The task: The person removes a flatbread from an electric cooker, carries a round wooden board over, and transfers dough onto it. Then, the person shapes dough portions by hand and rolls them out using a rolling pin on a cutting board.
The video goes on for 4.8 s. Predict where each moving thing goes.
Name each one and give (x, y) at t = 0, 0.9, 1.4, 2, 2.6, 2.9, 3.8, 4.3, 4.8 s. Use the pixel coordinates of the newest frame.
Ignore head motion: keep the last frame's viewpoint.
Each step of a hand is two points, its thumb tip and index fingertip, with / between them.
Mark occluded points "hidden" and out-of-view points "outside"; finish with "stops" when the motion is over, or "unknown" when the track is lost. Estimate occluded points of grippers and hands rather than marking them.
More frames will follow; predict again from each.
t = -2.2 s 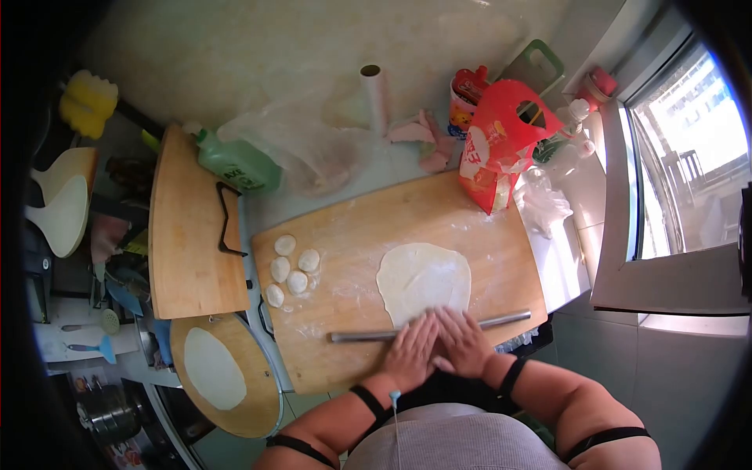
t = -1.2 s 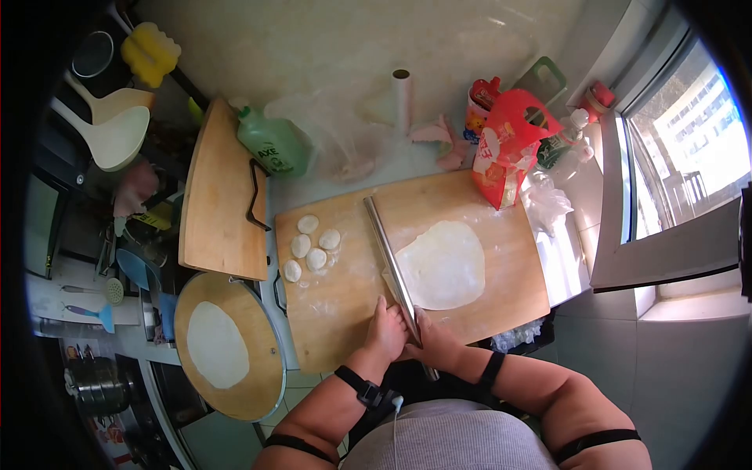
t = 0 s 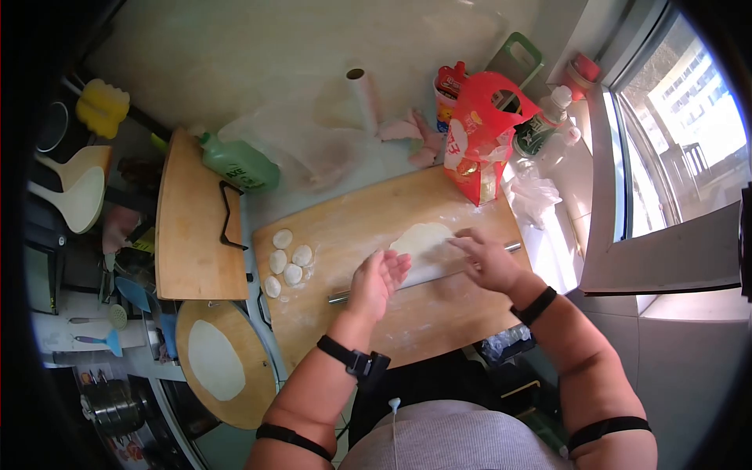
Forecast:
metal rolling pin: (425, 274) (432, 307) (431, 308) (423, 275) (397, 304) (378, 315) (410, 287) (429, 288) (425, 274)
flat dough sheet: (425, 254) (416, 273) (417, 273) (417, 267) (421, 273) (416, 282) (415, 283) (416, 267) (419, 269)
left hand: (380, 251)/(395, 253) (430, 334)/(422, 298) (430, 332)/(423, 299) (410, 269)/(402, 237) (363, 306)/(391, 306) (353, 314)/(391, 315) (407, 325)/(410, 326) (415, 278)/(413, 252) (413, 269)/(403, 238)
right hand: (465, 264)/(450, 241) (438, 340)/(428, 303) (434, 331)/(426, 298) (426, 272)/(421, 236) (420, 336)/(407, 310) (403, 365)/(396, 327) (477, 294)/(459, 283) (425, 288)/(418, 257) (404, 267)/(413, 229)

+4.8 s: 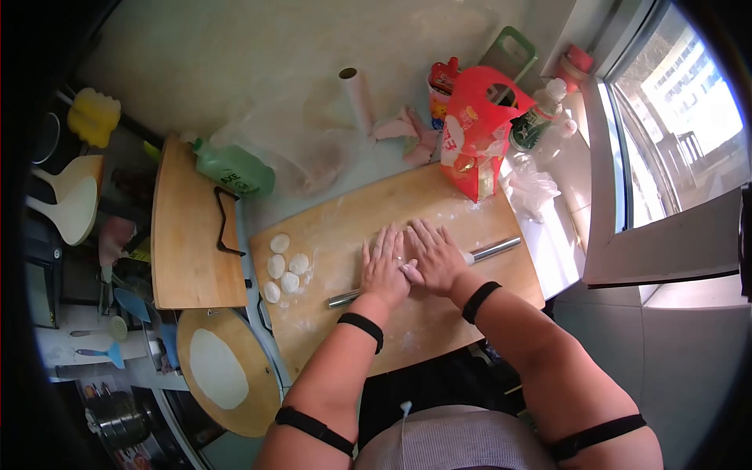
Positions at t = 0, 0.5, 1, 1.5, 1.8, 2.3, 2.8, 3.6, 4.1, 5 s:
metal rolling pin: (425, 273) (424, 274) (420, 269) (422, 276) (379, 309) (364, 313) (418, 280) (417, 264) (417, 263) (432, 243)
flat dough sheet: (419, 268) (408, 265) (403, 262) (423, 251) (407, 271) (407, 271) (406, 259) (416, 242) (413, 244) (438, 233)
left hand: (413, 268)/(402, 238) (406, 259)/(389, 230) (399, 275)/(388, 238) (362, 299)/(390, 297) (349, 313)/(389, 306) (369, 313)/(384, 311) (409, 296)/(422, 299) (408, 258)/(398, 228) (405, 248)/(391, 218) (389, 289)/(387, 275)
right hand: (405, 267)/(412, 228) (405, 265)/(408, 225) (418, 280)/(406, 243) (428, 310)/(415, 286) (394, 353)/(392, 316) (422, 348)/(408, 326) (473, 267)/(451, 255) (405, 254)/(407, 217) (409, 250)/(411, 211) (450, 275)/(438, 250)

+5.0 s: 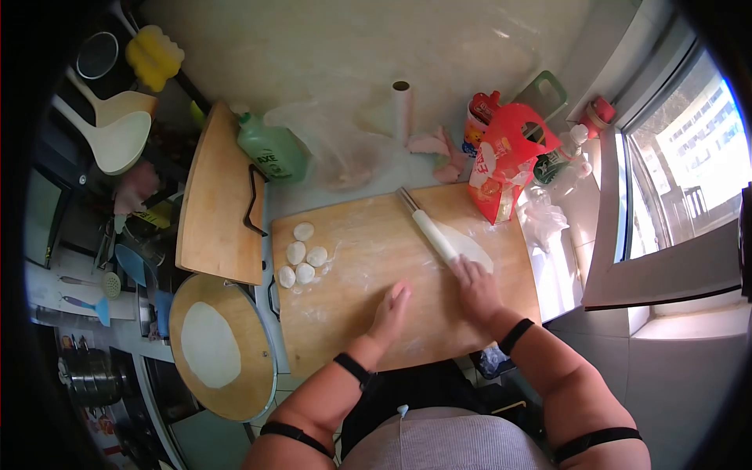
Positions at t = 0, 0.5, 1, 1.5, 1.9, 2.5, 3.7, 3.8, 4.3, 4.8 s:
metal rolling pin: (449, 255) (383, 302) (354, 341) (446, 251) (449, 249) (440, 251) (438, 273) (438, 273) (439, 270) (437, 290)
flat dough sheet: (456, 247) (433, 268) (433, 268) (435, 269) (434, 265) (434, 265) (431, 266) (431, 267) (431, 254) (427, 262)
left hand: (405, 290)/(403, 278) (368, 308)/(400, 309) (382, 308)/(398, 309) (403, 314)/(403, 294) (430, 335)/(434, 304) (434, 342)/(429, 306) (415, 321)/(412, 320) (413, 322)/(409, 320) (403, 280)/(395, 268) (424, 299)/(432, 284)
right hand: (461, 286)/(454, 261) (414, 358)/(410, 329) (442, 359)/(422, 341) (496, 316)/(494, 290) (503, 307)/(498, 283) (500, 300)/(492, 277) (483, 297)/(482, 293) (479, 297)/(482, 294) (474, 253)/(475, 245) (454, 295)/(444, 281)

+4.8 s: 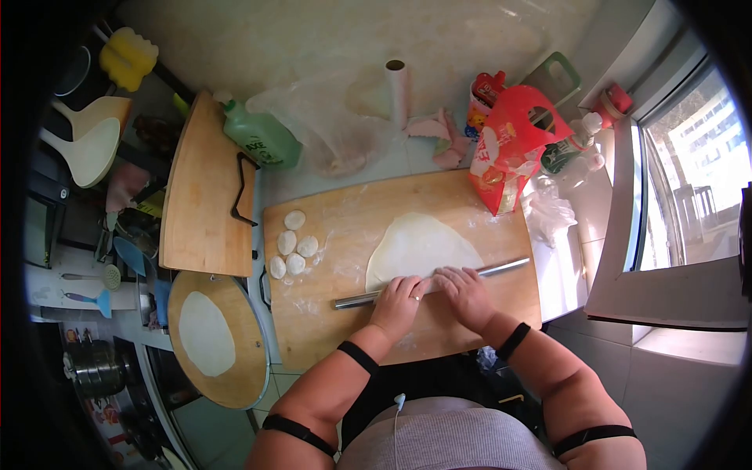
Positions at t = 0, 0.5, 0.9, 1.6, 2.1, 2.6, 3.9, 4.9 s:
metal rolling pin: (432, 284) (427, 278) (429, 301) (425, 259) (411, 284) (366, 312) (392, 295) (404, 290)
flat dough sheet: (422, 255) (416, 254) (420, 266) (418, 245) (432, 263) (423, 272) stops
left hand: (417, 295)/(426, 280) (421, 271)/(420, 241) (427, 321)/(426, 290) (409, 260)/(408, 225) (365, 299)/(389, 295) (352, 305)/(384, 303) (407, 293)/(406, 256) (374, 265)/(366, 224)
right hand: (449, 292)/(439, 277) (427, 275)/(428, 242) (434, 320)/(431, 283) (428, 262)/(423, 231) (425, 328)/(410, 302) (399, 370)/(393, 337) (422, 361)/(422, 330) (448, 357)/(449, 325)

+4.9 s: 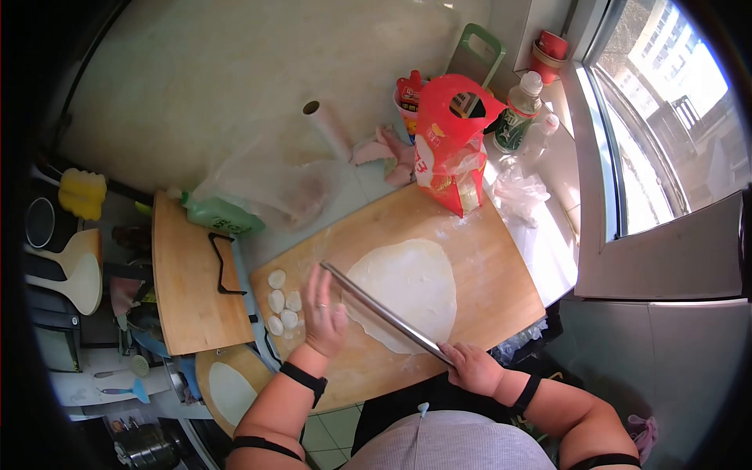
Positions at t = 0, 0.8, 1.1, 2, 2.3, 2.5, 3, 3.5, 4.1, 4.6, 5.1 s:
metal rolling pin: (390, 318) (428, 266) (434, 255) (416, 226) (415, 235) (414, 231) (395, 325) (384, 314) (418, 266) (386, 297) (364, 345)
flat dough sheet: (402, 294) (402, 294) (402, 294) (406, 292) (407, 291) (405, 293) (381, 311) stops
left hand: (347, 307)/(327, 272) (458, 257)/(458, 233) (461, 256)/(462, 228) (380, 328)/(372, 330) (380, 323)/(375, 326) (396, 331)/(392, 328) (334, 353)/(321, 335) (393, 325)/(386, 288) (415, 212)/(404, 185) (427, 262)/(410, 226) (379, 357)/(366, 324)
right hand: (450, 371)/(440, 342) (481, 317)/(480, 291) (487, 312)/(487, 283) (454, 284)/(466, 280) (455, 288)/(462, 282) (454, 294)/(460, 286) (459, 343)/(461, 330) (447, 335)/(446, 322) (457, 281)/(456, 269) (441, 328)/(441, 316) (422, 384)/(420, 370)

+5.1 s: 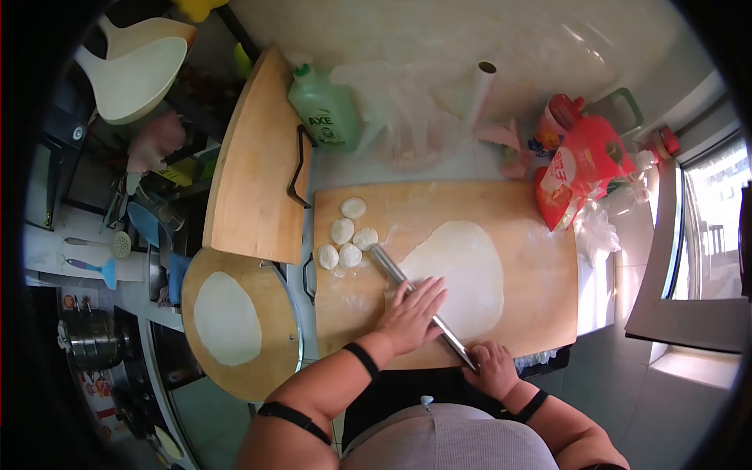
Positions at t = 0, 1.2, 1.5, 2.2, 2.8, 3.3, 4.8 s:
metal rolling pin: (428, 313) (427, 266) (445, 308) (419, 245) (453, 315) (509, 246) (526, 258)
left hand: (441, 329)/(444, 291) (370, 281)/(335, 256) (411, 362)/(382, 331) (379, 287)/(347, 254) (393, 353)/(388, 335) (384, 323)/(374, 325) (423, 332)/(418, 320)
right hand: (468, 369)/(474, 354) (448, 210)/(453, 177) (492, 296)/(491, 256) (450, 221)/(449, 186) (502, 305)/(494, 290) (541, 302)/(543, 292) (521, 312)/(523, 303)

